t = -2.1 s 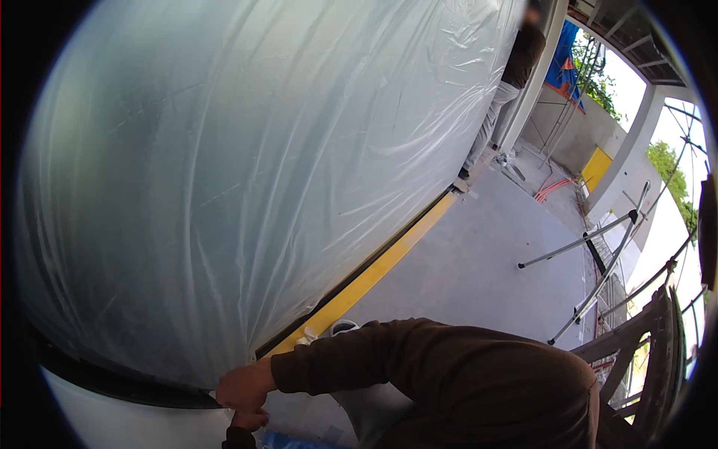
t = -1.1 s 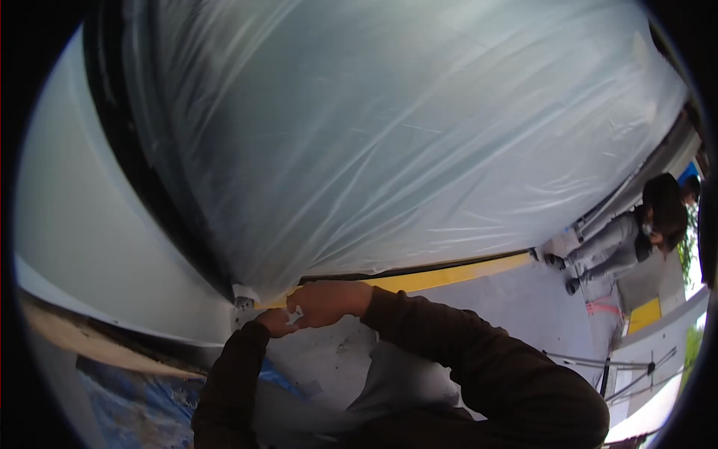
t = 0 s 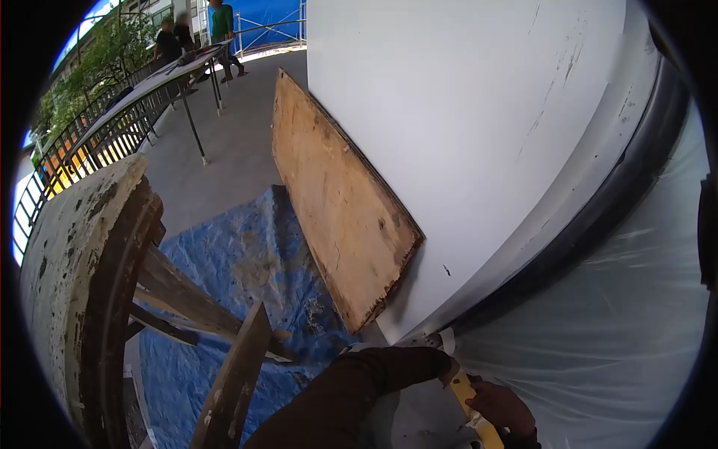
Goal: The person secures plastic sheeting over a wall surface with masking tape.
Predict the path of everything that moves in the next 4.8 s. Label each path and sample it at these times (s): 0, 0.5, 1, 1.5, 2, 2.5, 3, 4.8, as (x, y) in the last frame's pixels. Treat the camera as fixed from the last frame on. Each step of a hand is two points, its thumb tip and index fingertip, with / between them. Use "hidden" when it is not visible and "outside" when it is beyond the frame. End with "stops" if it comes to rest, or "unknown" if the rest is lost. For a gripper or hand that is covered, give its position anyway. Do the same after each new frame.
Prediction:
right hand: (470, 402)/(475, 389) (596, 443)/(599, 439) unknown

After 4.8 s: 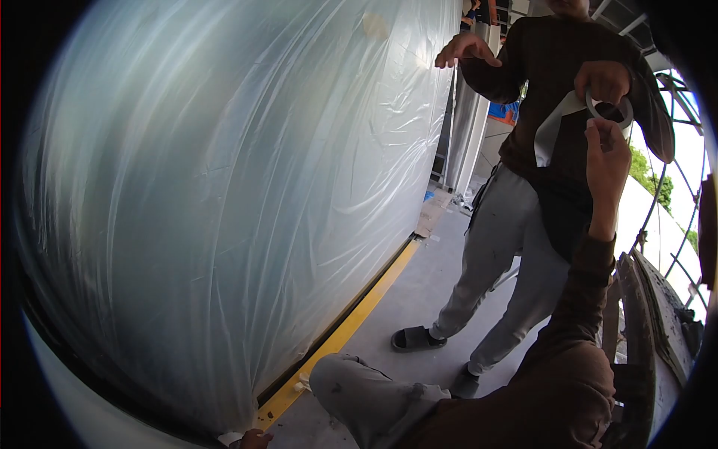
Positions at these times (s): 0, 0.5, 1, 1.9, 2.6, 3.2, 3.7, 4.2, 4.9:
strip of gray duct tape: (550, 129) (550, 129) (550, 129) (550, 129) (375, 334) outside outside outside outside
right hand: (592, 123)/(593, 122) (596, 134)/(595, 134) (594, 140)/(596, 139) (600, 137)/(596, 129) (419, 275)/(395, 253) (234, 441)/(233, 441) (247, 433)/(248, 435) (242, 439)/(236, 439) (210, 446)/(206, 447)

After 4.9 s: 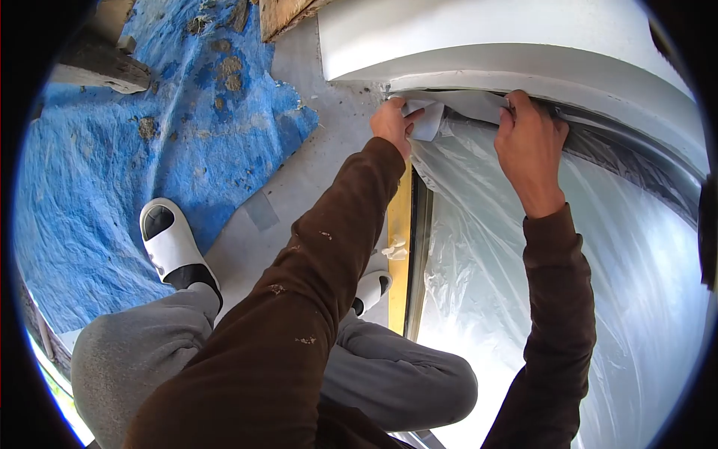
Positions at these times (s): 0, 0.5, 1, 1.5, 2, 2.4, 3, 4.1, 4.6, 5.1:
strip of gray duct tape: (462, 104) (451, 110) (444, 105) (446, 102) (447, 103) (449, 102) (453, 102) (453, 103) (454, 99) (459, 103)
left hand: (401, 102)/(404, 101) (409, 106)/(408, 106) (403, 97)/(400, 102) (404, 103)/(403, 104) (403, 100)/(401, 101) (409, 101)/(408, 102) (412, 104)/(404, 111) (413, 106)/(403, 109) (418, 97)/(409, 100) (471, 116)/(436, 99)
right hand: (508, 116)/(510, 106) (494, 121)/(496, 118) (487, 113)/(490, 108) (493, 121)/(491, 116) (490, 126)/(487, 110) (478, 121)/(492, 105) (476, 119)/(491, 112) (476, 122)/(489, 101) (475, 136)/(493, 102) (414, 345)/(441, 291)

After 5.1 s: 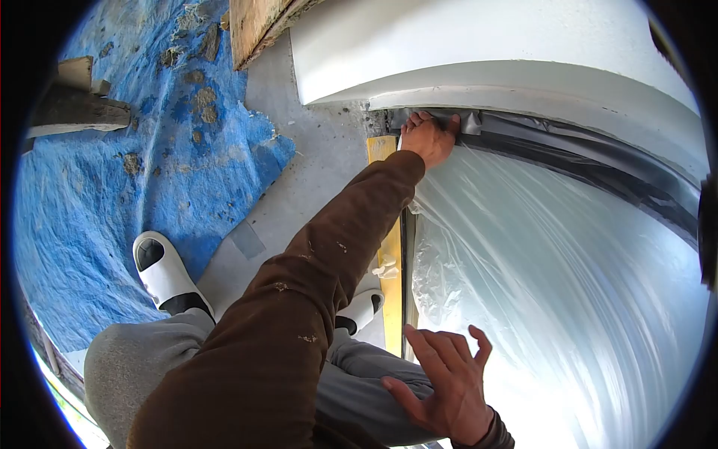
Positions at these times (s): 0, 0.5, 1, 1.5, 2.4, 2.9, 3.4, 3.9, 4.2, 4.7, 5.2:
strip of gray duct tape: (442, 118) (449, 117) (451, 115) (451, 118) (452, 112) (472, 116) (444, 120) (436, 115) stops
left hand: (456, 131)/(419, 114) (476, 124)/(422, 105) (478, 116)/(425, 100) (474, 124)/(440, 104) (481, 112)/(431, 105) (520, 122)/(449, 98) (451, 118)/(419, 116) (421, 128)/(416, 122) (411, 115)/(414, 114) (404, 116)/(409, 118) (406, 121)/(408, 119)
right hand: (386, 382)/(413, 330) (387, 386)/(405, 346) (386, 391)/(402, 350) (385, 395)/(404, 351) (390, 401)/(407, 358) (394, 406)/(408, 362) (387, 407)/(403, 360) (390, 402)/(404, 356) (390, 401)/(403, 360) (393, 405)/(409, 362) (395, 408)/(409, 362)

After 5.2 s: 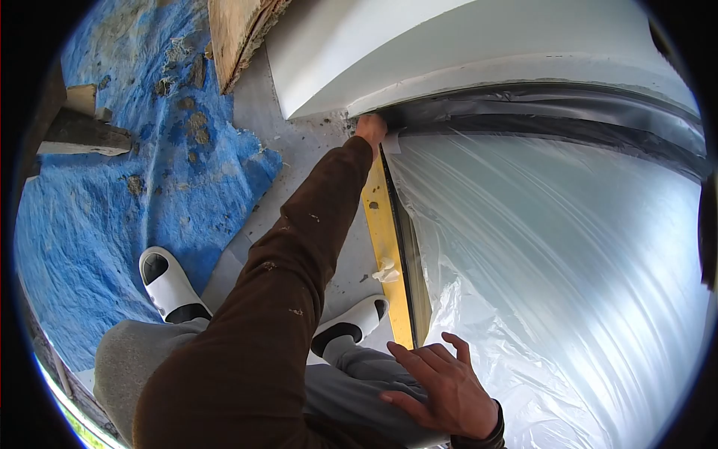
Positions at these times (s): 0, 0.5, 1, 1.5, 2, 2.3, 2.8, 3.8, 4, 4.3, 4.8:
translucent plastic sheeting: (550, 264) (550, 264) (550, 264) (550, 264) (544, 281) (532, 271) (518, 262) (504, 251) stops
left hand: (384, 123)/(386, 122) (447, 127)/(448, 125) (465, 128)/(465, 120) (460, 110)/(454, 109) (438, 193)/(419, 187) (414, 195)/(397, 187) (420, 175)/(403, 163) (358, 175)/(356, 164) (355, 205)/(343, 194) (332, 242)/(321, 228) (359, 310)/(354, 283)
right hand: (387, 396)/(399, 348) (384, 399)/(396, 349) (382, 400)/(392, 352) (385, 403)/(394, 354) (417, 274)/(421, 262) (411, 280)/(413, 276) (404, 265)/(407, 256) (392, 226)/(388, 218) (380, 235)/(377, 249) (369, 297)/(374, 302) (413, 398)/(409, 397)

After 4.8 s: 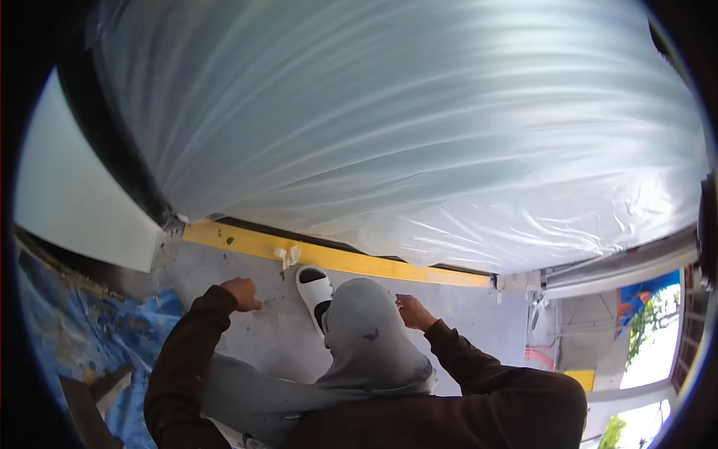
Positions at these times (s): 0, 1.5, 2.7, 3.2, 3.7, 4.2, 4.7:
translucent plastic sheeting: (404, 129) (343, 165) (531, 168) stops
left hand: (261, 308)/(248, 297) (262, 226)/(266, 223) (282, 251)/(275, 252) (231, 303)/(228, 303) (230, 299)/(225, 301) (235, 297)/(230, 298) (230, 289)/(226, 291)
right hand: (391, 310)/(393, 310) (437, 246)/(415, 241) (399, 263)/(371, 260) (416, 313)/(418, 315) (373, 311)/(379, 309) (373, 357)/(377, 355) (374, 352)/(375, 351)

